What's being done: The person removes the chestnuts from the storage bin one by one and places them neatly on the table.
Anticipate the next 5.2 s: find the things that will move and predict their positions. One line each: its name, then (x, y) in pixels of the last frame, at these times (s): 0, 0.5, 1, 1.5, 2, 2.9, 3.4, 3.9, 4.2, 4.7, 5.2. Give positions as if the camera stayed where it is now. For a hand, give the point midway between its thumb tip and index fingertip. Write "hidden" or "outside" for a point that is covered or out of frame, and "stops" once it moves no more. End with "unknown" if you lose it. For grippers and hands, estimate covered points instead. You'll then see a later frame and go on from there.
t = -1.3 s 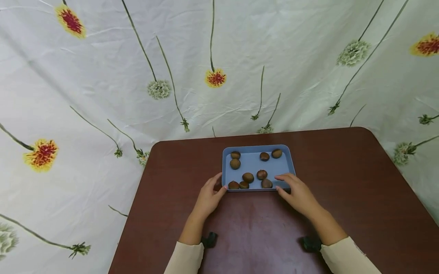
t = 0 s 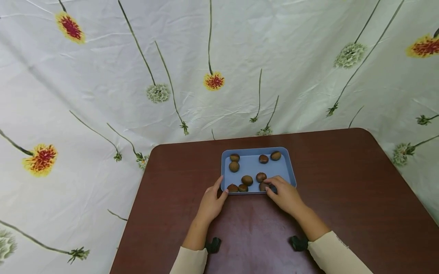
blue plastic tray: (258, 170) (252, 173) (246, 175) (243, 176) stops
brown chestnut: (264, 187) (258, 190) (251, 192) (248, 192) (247, 193) (244, 194) (246, 190) (258, 179) (267, 173) (278, 172) (283, 174)
left hand: (217, 182) (211, 185) (204, 187) (201, 188) stops
right hand: (256, 184) (250, 188) (243, 190) (239, 190) (237, 189) (235, 191) (237, 187) (247, 178) (256, 173) (268, 170) (274, 173)

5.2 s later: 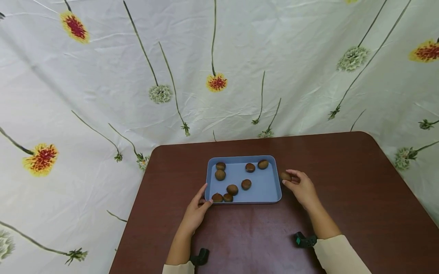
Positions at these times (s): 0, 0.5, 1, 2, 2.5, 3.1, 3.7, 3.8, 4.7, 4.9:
right hand: (276, 175) (277, 181) (277, 182) (279, 179) (281, 175) (274, 174) (257, 182) (255, 183) (242, 185) (240, 184)

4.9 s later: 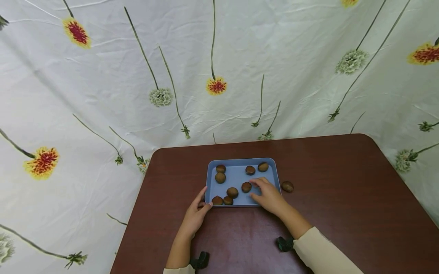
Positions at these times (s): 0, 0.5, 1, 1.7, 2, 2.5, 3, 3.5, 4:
brown chestnut: (246, 187) (246, 186) (247, 186) (247, 187) (247, 186) (249, 185) (252, 185) (263, 183) (276, 182)
right hand: (240, 187) (238, 186) (235, 186) (235, 187) (236, 186) (237, 186) (242, 184) (253, 183) (267, 181)

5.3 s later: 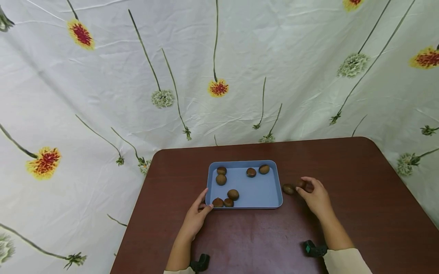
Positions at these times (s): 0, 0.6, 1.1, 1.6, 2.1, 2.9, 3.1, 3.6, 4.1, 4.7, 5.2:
right hand: (290, 182) (289, 187) (289, 187) (292, 183) (295, 178) (283, 180) (278, 181) (267, 186) (258, 189) (246, 191) (237, 191)

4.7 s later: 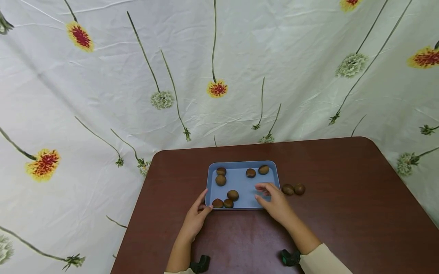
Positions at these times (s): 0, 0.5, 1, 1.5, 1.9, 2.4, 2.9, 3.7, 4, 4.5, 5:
brown chestnut: (233, 195) (233, 195) (233, 195) (233, 195) (233, 195) (233, 195) (234, 195) (240, 192) (244, 190) (253, 184) (269, 180)
right hand: (246, 191) (237, 192) (231, 193) (226, 193) (224, 194) (224, 195) (225, 195) (231, 192) (235, 190) (244, 184) (260, 179)

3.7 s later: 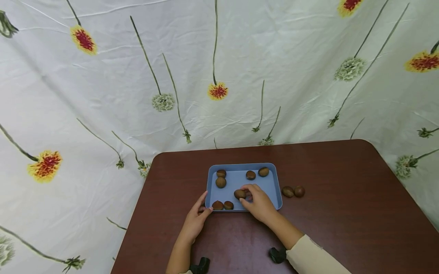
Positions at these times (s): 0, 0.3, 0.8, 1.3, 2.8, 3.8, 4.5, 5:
brown chestnut: (240, 194) (244, 192) (253, 186) (268, 181) (311, 185) (310, 188) stops
right hand: (231, 193) (235, 192) (244, 186) (260, 181) (302, 184) (300, 188) (301, 187) (301, 184)

